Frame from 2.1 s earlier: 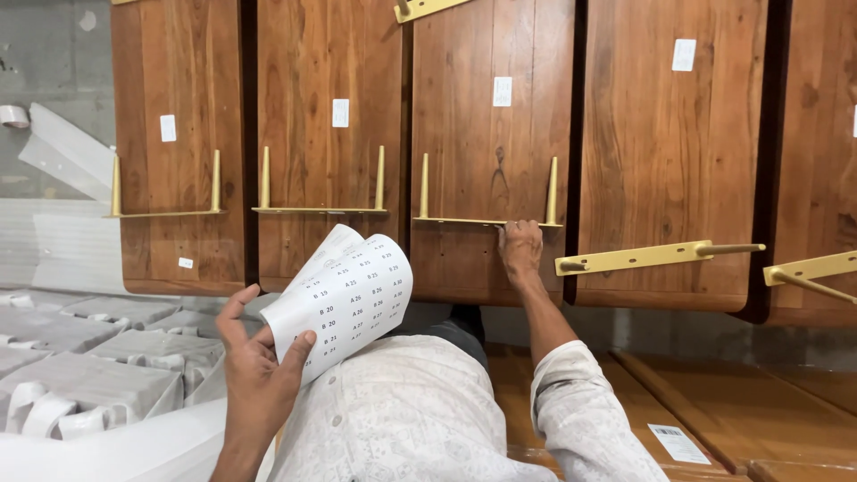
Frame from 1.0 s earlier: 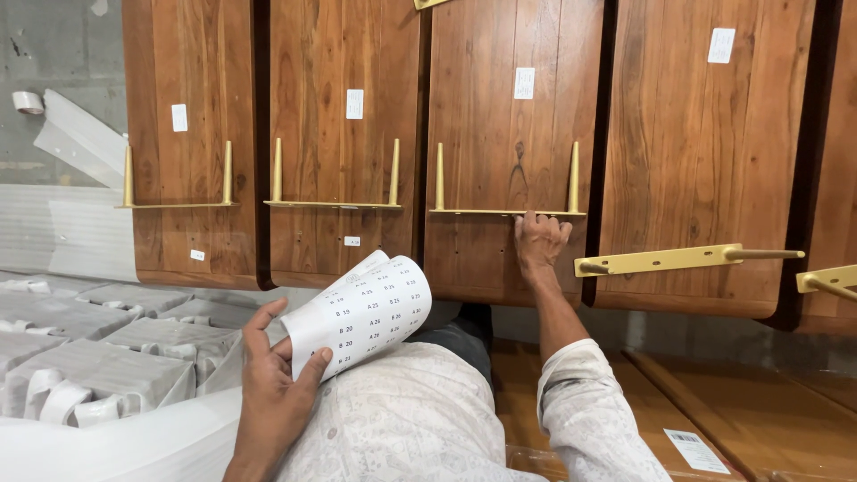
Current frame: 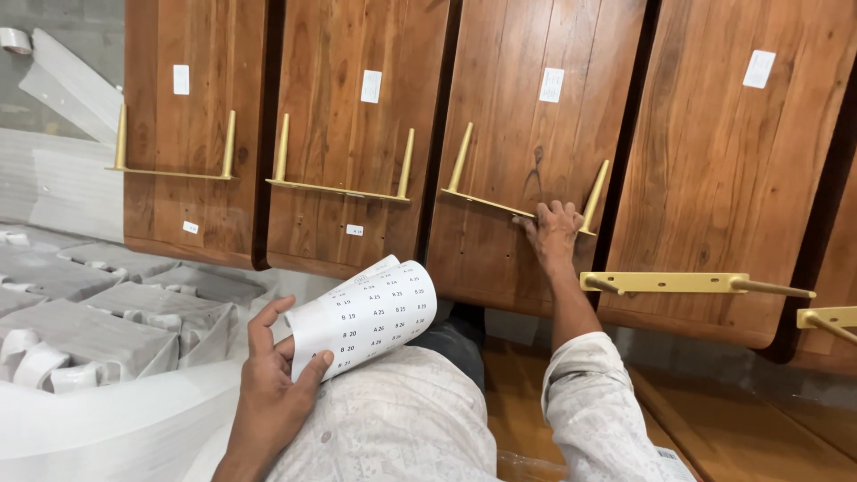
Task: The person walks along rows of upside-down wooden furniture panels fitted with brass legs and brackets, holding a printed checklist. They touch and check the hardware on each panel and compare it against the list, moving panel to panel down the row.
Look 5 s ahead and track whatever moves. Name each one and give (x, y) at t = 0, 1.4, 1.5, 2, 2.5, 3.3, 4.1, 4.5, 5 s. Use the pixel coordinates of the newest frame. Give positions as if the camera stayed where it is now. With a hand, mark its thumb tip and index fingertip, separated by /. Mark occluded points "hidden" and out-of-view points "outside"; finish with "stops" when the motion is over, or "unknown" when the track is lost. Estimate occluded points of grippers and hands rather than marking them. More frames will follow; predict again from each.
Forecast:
white printed label sheet: (366, 316) (375, 318) (379, 322) (407, 311) (420, 307) (373, 316) (350, 314) (346, 315) (382, 315)
left hand: (327, 353)/(288, 292) (339, 354)/(314, 298) (342, 353)/(330, 306) (384, 355)/(387, 311) (398, 347)/(406, 300) (338, 353)/(309, 307) (317, 356)/(288, 307) (313, 352)/(283, 301) (341, 354)/(322, 302)
right hand: (519, 220)/(537, 218) (548, 231)/(536, 206) (557, 229)/(551, 197) (401, 350)/(396, 319) (413, 341)/(412, 327) (527, 259)/(532, 257) (525, 250)/(526, 259) (527, 262)/(529, 266) (531, 264)/(529, 262)

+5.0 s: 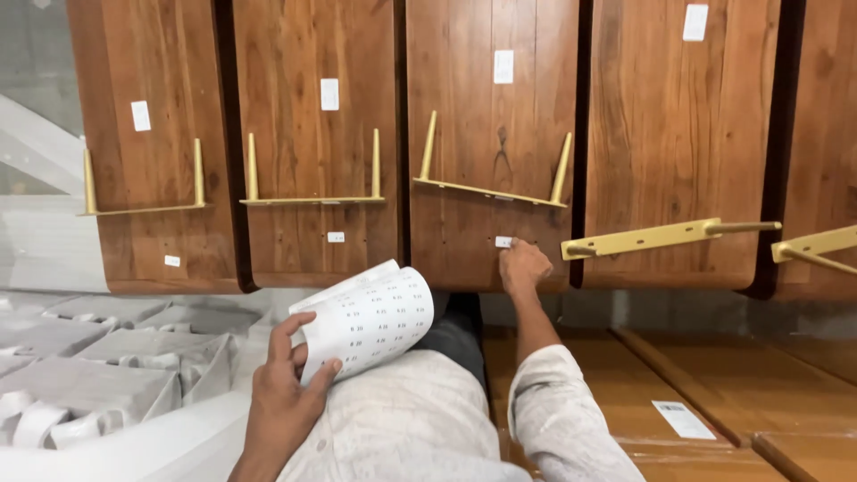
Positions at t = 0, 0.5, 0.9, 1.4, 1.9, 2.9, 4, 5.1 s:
white printed label sheet: (367, 319) (418, 323) (432, 318) (510, 301) (554, 351) (723, 283) (697, 291) (692, 303)
brass two-leg bracket: (641, 238) (641, 238) (641, 238) (643, 249) (671, 219) outside (709, 207) (712, 203)
left hand: (332, 363)/(306, 315) (388, 361)/(348, 320) (395, 331)/(371, 291) (493, 317)/(477, 286) (528, 373)/(501, 352) (724, 340)/(711, 308) (685, 349)/(642, 305) (681, 366)/(635, 323)
right hand: (510, 251)/(509, 249) (534, 334)/(541, 333) (593, 344)/(598, 352) (717, 230)/(730, 222) (744, 184)/(746, 197) (742, 333)/(730, 299) (714, 217)/(715, 214) (695, 209)/(701, 210)

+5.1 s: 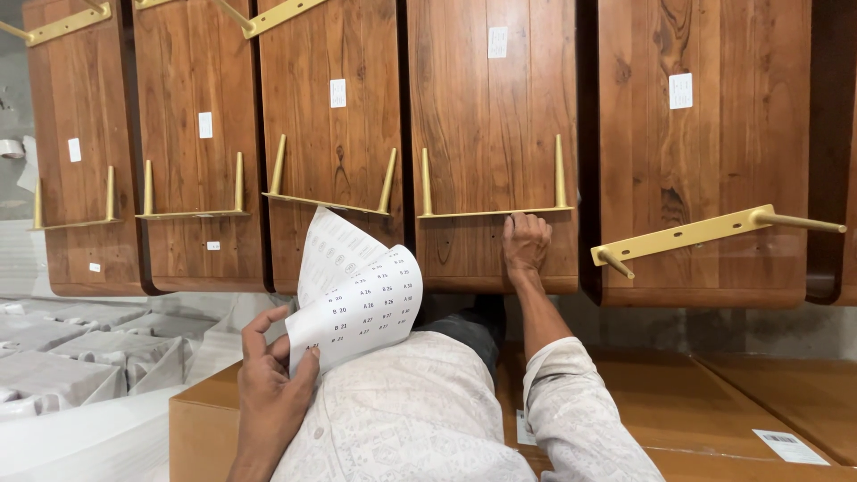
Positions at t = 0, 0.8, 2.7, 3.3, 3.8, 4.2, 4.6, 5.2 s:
small white code sticker: hidden hidden hidden hidden hidden hidden (462, 264) (507, 251)
right hand: (508, 218)/(513, 219) (513, 207)/(515, 205) (512, 216)/(514, 215) (495, 233)/(498, 218) (357, 339)/(346, 309) (366, 333)/(363, 318) (470, 269)/(474, 264) (511, 248)/(519, 246)

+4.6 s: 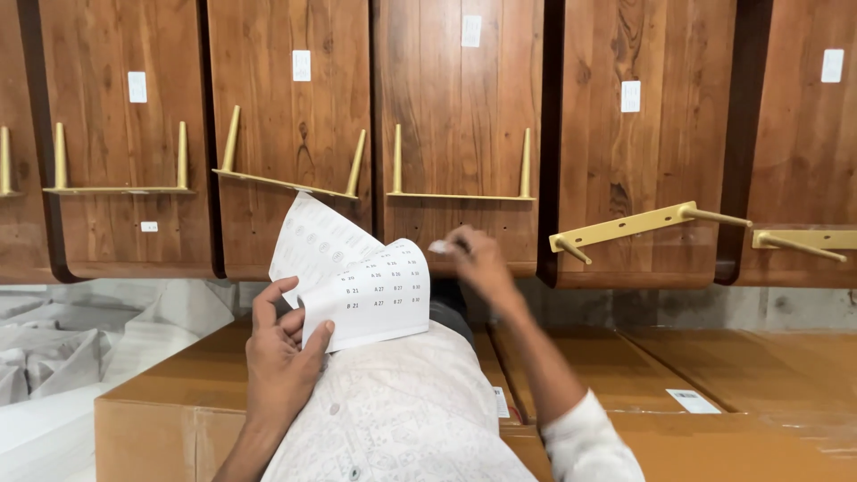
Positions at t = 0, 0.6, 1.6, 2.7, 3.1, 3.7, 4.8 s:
white printed label sheet: (355, 281) (328, 279) (319, 281) (308, 268) (310, 266) (314, 263) (351, 274)
small white code sticker: (438, 246) (472, 235) (399, 228) (474, 230) stops
left hand: (328, 324)/(292, 282) (303, 334)/(262, 300) (284, 338)/(244, 300) (282, 318)/(248, 283) (285, 315)/(253, 280) (283, 317)/(252, 280) (325, 328)/(290, 286)
right hand: (445, 251)/(449, 247) (475, 232)/(482, 230) (410, 226)/(413, 229) (477, 225)/(485, 226) (477, 225)/(488, 223) (483, 230)/(481, 229) (478, 239)/(478, 241)

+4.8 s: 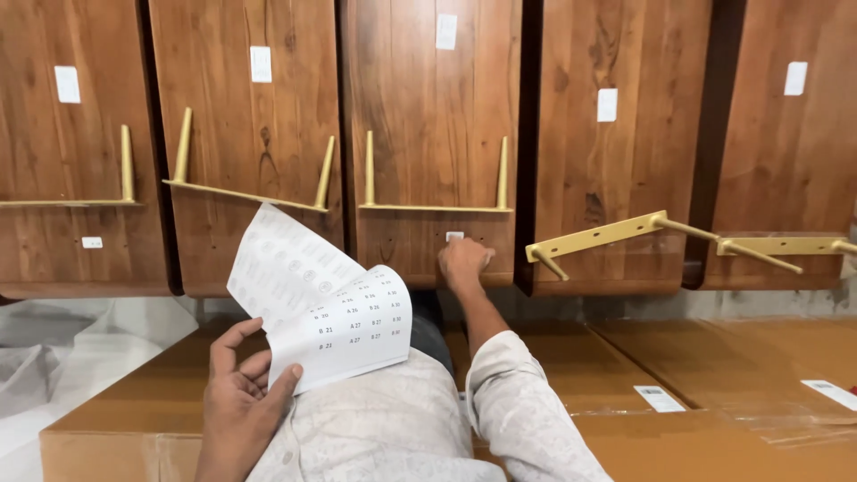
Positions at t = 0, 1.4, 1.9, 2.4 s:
white printed label sheet: (324, 305) (577, 267) (748, 279) (639, 327)
brass two-leg bracket: (597, 236) (608, 243) (622, 238) (611, 220)
left hand: (297, 367)/(257, 322) (518, 324)/(482, 281) (716, 383)/(675, 342) (636, 457)/(605, 456)
right hand: (455, 247)/(455, 248) (659, 244)/(686, 220) (664, 204)/(666, 205) (664, 187)/(671, 190)

